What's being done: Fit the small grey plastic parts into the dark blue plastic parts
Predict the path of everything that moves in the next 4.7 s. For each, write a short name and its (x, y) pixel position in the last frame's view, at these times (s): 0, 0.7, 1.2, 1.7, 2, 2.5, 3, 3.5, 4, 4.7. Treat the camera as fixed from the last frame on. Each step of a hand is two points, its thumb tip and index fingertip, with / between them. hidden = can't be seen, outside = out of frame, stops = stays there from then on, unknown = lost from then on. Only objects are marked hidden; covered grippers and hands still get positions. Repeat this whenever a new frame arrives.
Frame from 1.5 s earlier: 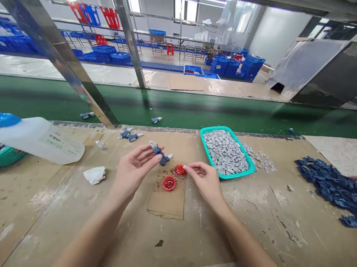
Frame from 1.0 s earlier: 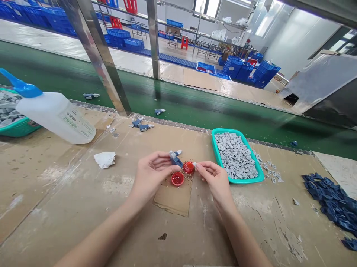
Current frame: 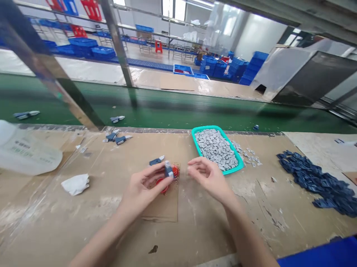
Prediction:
dark blue plastic part with grey tip: (168, 169) (164, 120) (149, 121) stops
dark blue plastic part with grey tip: (156, 160) (156, 160) (157, 162) (151, 151) (149, 150) (155, 154) (158, 156) (155, 156) (167, 161) (174, 168)
small grey plastic part: hidden hidden hidden hidden (216, 147) (179, 168) (174, 171) (179, 168) (182, 167) (179, 171)
left hand: (173, 180)/(170, 163) (160, 125)/(161, 111) (164, 163)/(162, 157) (155, 155)/(153, 149) (154, 154)/(150, 148) (160, 159)/(154, 155) (162, 159)/(161, 151) (154, 152)/(156, 146) (168, 162)/(168, 159) (174, 169)/(177, 165)
right hand: (190, 169)/(190, 166) (208, 156)/(211, 157) (210, 156)/(208, 154) (214, 150)/(211, 149) (221, 149)/(214, 146) (180, 168)/(180, 170) (174, 170)/(177, 172) (182, 168)/(182, 170) (185, 167)/(185, 169) (179, 171)/(185, 168)

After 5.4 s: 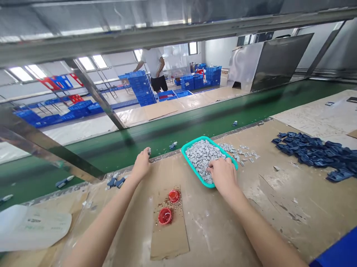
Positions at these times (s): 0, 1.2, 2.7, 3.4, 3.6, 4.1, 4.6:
dark blue plastic part with grey tip: (149, 151) (106, 166) stops
dark blue plastic part with grey tip: (173, 145) (126, 210) (156, 220) (161, 147) (149, 152) (108, 167) (108, 167)
dark blue plastic part with grey tip: (235, 123) (235, 123) (235, 123) (235, 123) (235, 123) (180, 142) (135, 189)
small grey plastic part: hidden (173, 196) (173, 216) hidden hidden hidden hidden
small grey plastic part: hidden hidden hidden hidden hidden (194, 171) (176, 196)
left hand: (148, 161)/(151, 149) (140, 210)/(129, 207) (173, 220)/(168, 216) (157, 154)/(161, 147) (169, 146)/(169, 140) (181, 139)/(180, 138) (142, 188)/(147, 178)
right hand: (210, 168)/(210, 169) (173, 195)/(177, 197) (169, 218)/(174, 212) (205, 172)/(206, 175) (208, 164)/(205, 168) (197, 173)/(191, 173) (175, 195)/(178, 198)

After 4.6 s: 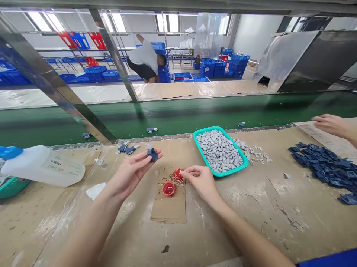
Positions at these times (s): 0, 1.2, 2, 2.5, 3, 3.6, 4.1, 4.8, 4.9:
dark blue plastic part with grey tip: (152, 154) (147, 188) (162, 133) (137, 134) (106, 135) stops
dark blue plastic part with grey tip: (242, 125) (242, 125) (242, 125) (242, 125) (202, 121) (145, 165) (156, 177) (170, 180) (170, 180)
small grey plastic part: (181, 173) (171, 186) (158, 140) hidden hidden hidden hidden hidden hidden
small grey plastic part: hidden hidden hidden hidden (210, 150) (183, 174) (178, 173) (174, 181) (174, 181)
left hand: (152, 156)/(157, 150) (173, 192)/(165, 186) (161, 141)/(155, 130) (178, 123)/(179, 117) (200, 124)/(198, 122) (145, 165)/(144, 162) (159, 180)/(153, 174) (169, 184)/(165, 177) (170, 184)/(166, 178)
right hand: (181, 171)/(183, 175) (171, 185)/(178, 185) (218, 156)/(217, 154) (214, 155)/(211, 157) (214, 152)/(206, 149) (184, 174)/(184, 176) (179, 173)/(182, 175) (176, 180)/(178, 182) (174, 182)/(178, 183)

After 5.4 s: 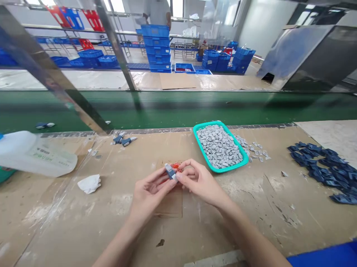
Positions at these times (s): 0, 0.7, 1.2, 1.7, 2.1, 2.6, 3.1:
dark blue plastic part with grey tip: (170, 171) (163, 119) (146, 122) stops
dark blue plastic part with grey tip: (275, 112) (275, 112) (212, 111) hidden (101, 162) (138, 169) (154, 178)
small grey plastic part: hidden hidden hidden (188, 164) (177, 167) (178, 167) (176, 173)
left hand: (176, 181)/(172, 164) (166, 122)/(167, 109) (199, 122)/(199, 117) (153, 142)/(153, 135) (136, 160)/(130, 157) (162, 170)/(156, 166) (172, 178)/(164, 171)
right hand: (179, 171)/(182, 168) (213, 153)/(213, 154) (222, 143)/(217, 144) (189, 164)/(188, 167) (178, 166)/(179, 170) (178, 166)/(181, 169) (177, 171)/(179, 175)

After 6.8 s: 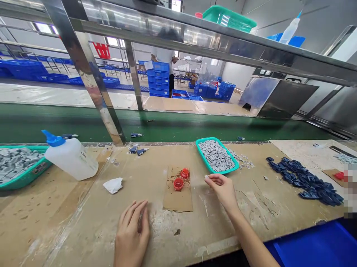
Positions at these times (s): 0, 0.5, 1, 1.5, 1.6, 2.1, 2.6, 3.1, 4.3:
dark blue plastic part with grey tip: (241, 139) (241, 139) (241, 139) (241, 139) (241, 139) (241, 139) (207, 135) (165, 146) (172, 176)
small grey plastic part: (206, 177) (189, 168) (186, 169) (190, 169) (192, 168) (193, 168) (190, 170) stops
left hand: (148, 212)/(149, 202) (149, 208)/(149, 199) (149, 207)/(149, 198) (148, 209)/(150, 199) (147, 208)/(149, 198) (200, 126)/(199, 125) (215, 135)/(214, 133) (177, 148)/(172, 143) (176, 176)/(169, 173)
right hand: (206, 179)/(208, 178) (190, 168)/(191, 170) (187, 170)/(189, 172) (192, 167)/(193, 171) (194, 168)/(194, 172) (195, 168)/(194, 170) (190, 171)/(190, 171) (192, 168)/(193, 172) (190, 170)/(191, 173)

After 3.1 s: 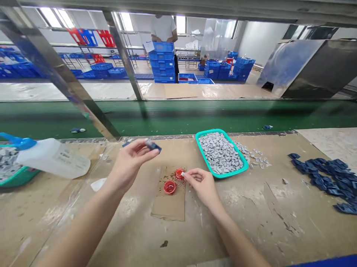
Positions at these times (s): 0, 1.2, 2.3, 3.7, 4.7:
dark blue plastic part with grey tip: (153, 145) (160, 181) (165, 169) (145, 127) (145, 127)
dark blue plastic part with grey tip: (268, 127) (268, 127) (268, 127) (268, 127) (200, 127)
small grey plastic part: (183, 174) (180, 175) (164, 176) hidden hidden
left hand: (161, 151)/(157, 143) (161, 185)/(155, 180) (165, 178)/(165, 164) (166, 133)/(170, 128) (200, 128)/(203, 125)
right hand: (184, 174)/(186, 177) (180, 176)/(183, 179) (202, 164)/(198, 163) (182, 170)/(189, 169) (182, 167)/(194, 164)

